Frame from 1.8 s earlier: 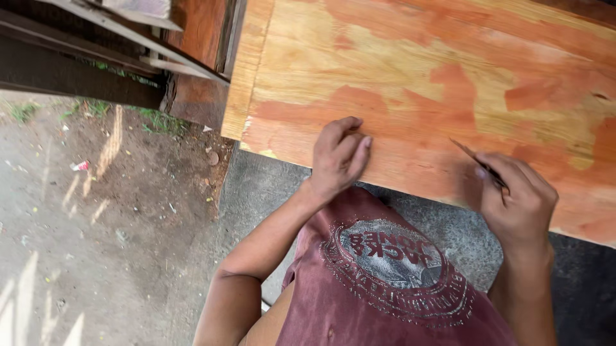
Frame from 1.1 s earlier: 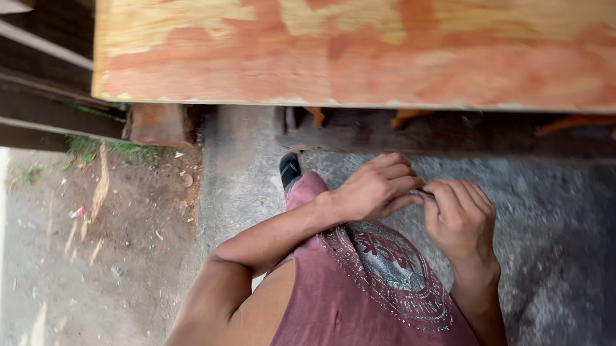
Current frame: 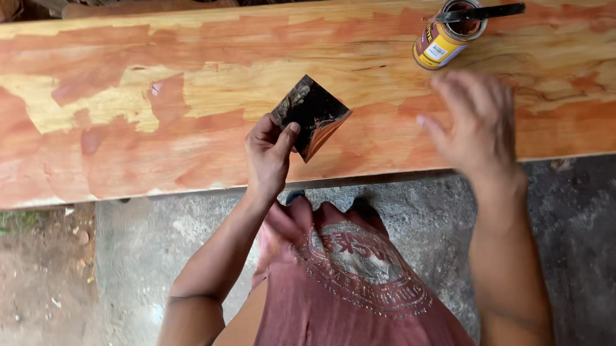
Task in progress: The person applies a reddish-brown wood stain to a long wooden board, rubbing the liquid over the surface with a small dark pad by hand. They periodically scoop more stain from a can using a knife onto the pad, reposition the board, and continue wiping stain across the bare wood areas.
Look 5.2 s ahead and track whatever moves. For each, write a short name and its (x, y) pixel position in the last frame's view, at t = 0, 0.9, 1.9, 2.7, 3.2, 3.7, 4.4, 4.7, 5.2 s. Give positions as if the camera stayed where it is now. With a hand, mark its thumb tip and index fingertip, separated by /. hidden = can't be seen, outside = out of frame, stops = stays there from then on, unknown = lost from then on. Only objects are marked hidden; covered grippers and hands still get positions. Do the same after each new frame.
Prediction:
dark square metal scraper: (311, 117) (337, 165) (348, 111) (371, 104) (369, 140) (363, 130) (387, 100) (392, 83) (378, 73)
small dark-handled knife: (481, 13) (369, 101) (444, 98) (446, 126) (447, 89) (462, 89) (448, 107) (455, 112) (456, 106)
yellow can of wood stain: (447, 37) (373, 110) (395, 110) stops
left hand: (294, 124)/(294, 127) (333, 182)/(328, 180) (339, 130)/(333, 119) (361, 122)/(361, 114) (359, 152)/(356, 142) (354, 141)/(357, 136) (372, 112)/(372, 102) (378, 100)/(378, 91) (365, 89)/(366, 83)
right hand: (422, 121)/(437, 86) (378, 126)/(355, 75) (446, 97)/(442, 88) (441, 128)/(436, 117) (446, 91)/(441, 81) (464, 83)/(465, 76) (453, 103)/(443, 89) (458, 100)/(450, 89) (458, 105)/(448, 98)

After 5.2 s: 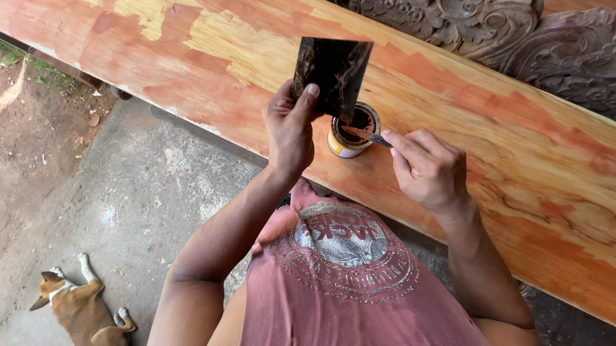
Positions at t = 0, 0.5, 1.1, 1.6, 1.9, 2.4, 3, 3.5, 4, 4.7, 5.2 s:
dark square metal scraper: (332, 77) (320, 125) (328, 148) (296, 120) (282, 113) (300, 179) (252, 254) (189, 279) (176, 309) (176, 292) (180, 261)
small dark-handled knife: (377, 139) (410, 142) (373, 148) (416, 151) (383, 128) (337, 171) (229, 251) (208, 283) (194, 302) (191, 281) (199, 279)
left hand: (312, 84)/(320, 81) (309, 110)/(302, 115) (325, 135)/(309, 142) (285, 119)/(279, 118) (272, 124)/(264, 116) (285, 192)/(288, 176) (236, 267)/(239, 260) (213, 288)/(221, 298) (198, 299)/(207, 298) (195, 287)/(194, 285) (204, 287)/(201, 293)
right hand: (397, 150)/(386, 136) (432, 161)/(423, 145) (394, 154)/(388, 143) (428, 164)/(417, 152) (389, 131)/(388, 126) (347, 178)/(350, 170) (264, 260)/(262, 244) (211, 272)/(191, 274) (188, 278)/(171, 287) (188, 284)/(174, 285) (192, 268)/(173, 270)

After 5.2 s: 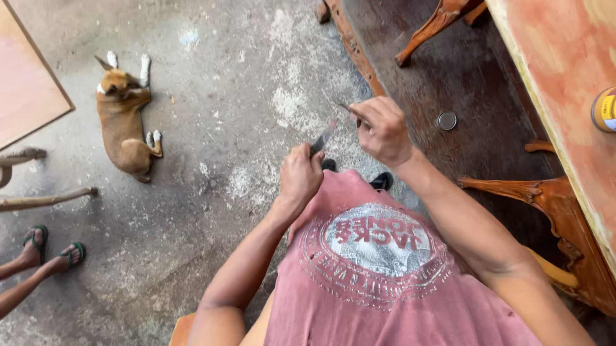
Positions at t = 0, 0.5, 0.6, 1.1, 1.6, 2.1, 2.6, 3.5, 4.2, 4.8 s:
dark square metal scraper: (352, 111) (369, 106) (363, 105) (365, 104) (355, 133) (379, 112) (358, 143) (328, 118) (304, 109) (320, 106)
small dark-handled knife: (320, 143) (317, 137) (317, 136) (315, 143) (323, 126) (297, 110) (333, 118) (363, 140) (379, 125) (381, 118)
left hand: (321, 154)/(313, 157) (320, 143)/(309, 149) (322, 146)/(313, 152) (317, 141)/(318, 137) (323, 142)/(309, 124) (300, 123)/(299, 119) (356, 134)/(349, 134) (318, 124)/(321, 104) (301, 119)/(292, 108) (314, 117)/(308, 98)
right hand: (356, 126)/(342, 115) (357, 114)/(354, 109) (357, 114)/(356, 110) (363, 119)/(362, 117) (368, 125)/(365, 119) (381, 122)/(376, 111) (343, 134)/(349, 110) (384, 143)/(371, 134) (372, 129)/(368, 114) (379, 134)/(377, 120)

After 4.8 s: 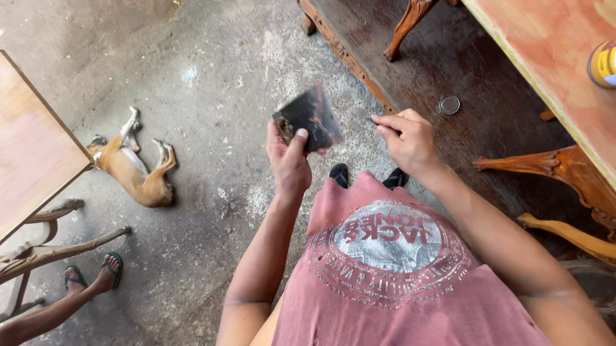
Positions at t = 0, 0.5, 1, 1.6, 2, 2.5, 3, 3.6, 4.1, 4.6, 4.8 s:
dark square metal scraper: (308, 119) (323, 136) (325, 143) (351, 129) (357, 128) (350, 155) (397, 122) hidden hidden hidden hidden
small dark-handled knife: (371, 119) (358, 126) (383, 102) (436, 132) (427, 146) (405, 143) (465, 163) hidden hidden hidden hidden
yellow can of wood stain: (603, 64) (603, 64) (603, 64) (603, 64) (603, 64) (603, 64) (603, 64) (603, 64) (595, 94) (423, 108) (411, 108)
left hand: (304, 131)/(296, 114) (314, 141)/(312, 120) (318, 145)/(316, 126) (333, 135)/(334, 133) (349, 135)/(341, 138) (339, 158)/(332, 158) (392, 119)/(392, 119) (422, 101)/(422, 106) (450, 115)/(443, 112) (370, 132)/(367, 132) (367, 133)/(363, 130)
right hand: (372, 134)/(366, 121) (381, 129)/(370, 120) (387, 117)/(377, 109) (445, 147)/(441, 135) (431, 156)/(426, 144) (409, 153)/(405, 144) (466, 168)/(467, 165) (613, 131)/outside (598, 90)/outside (415, 92)/(441, 71) (407, 98)/(432, 82)

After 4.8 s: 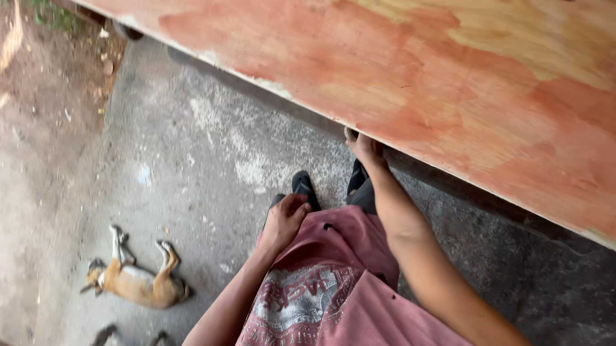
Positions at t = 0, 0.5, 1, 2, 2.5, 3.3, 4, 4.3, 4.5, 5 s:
yellow can of wood stain: (352, 135) hidden hidden hidden hidden (368, 120) stops
long patchily stained wooden board: (414, 72) (414, 72) (421, 15) (370, 58) (460, 119) (514, 181) hidden hidden hidden outside
left hand: (306, 204)/(303, 199) (382, 130)/(379, 124) (389, 109)/(393, 120) (308, 160)/(367, 136) (282, 150)/(326, 131) (100, 71)/outside unknown
right hand: (339, 135)/(357, 107) (466, 198)/(469, 175) outside outside outside unknown

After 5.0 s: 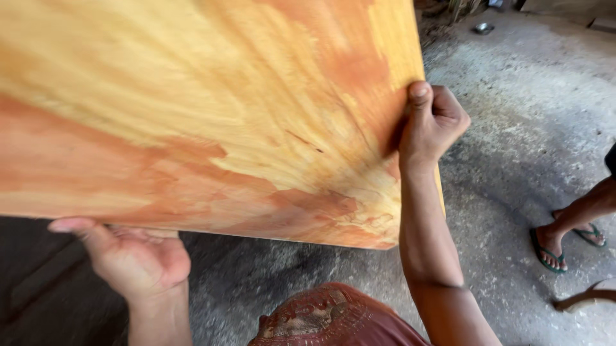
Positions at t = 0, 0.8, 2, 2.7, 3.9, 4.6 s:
long patchily stained wooden board: (250, 125) (366, 2) outside outside (347, 100) hidden
left hand: (57, 232)/(89, 165) outside outside outside (309, 197)/(311, 197) outside
right hand: (421, 81)/(414, 110) outside/(466, 21) outside outside (313, 185)/(297, 178) outside

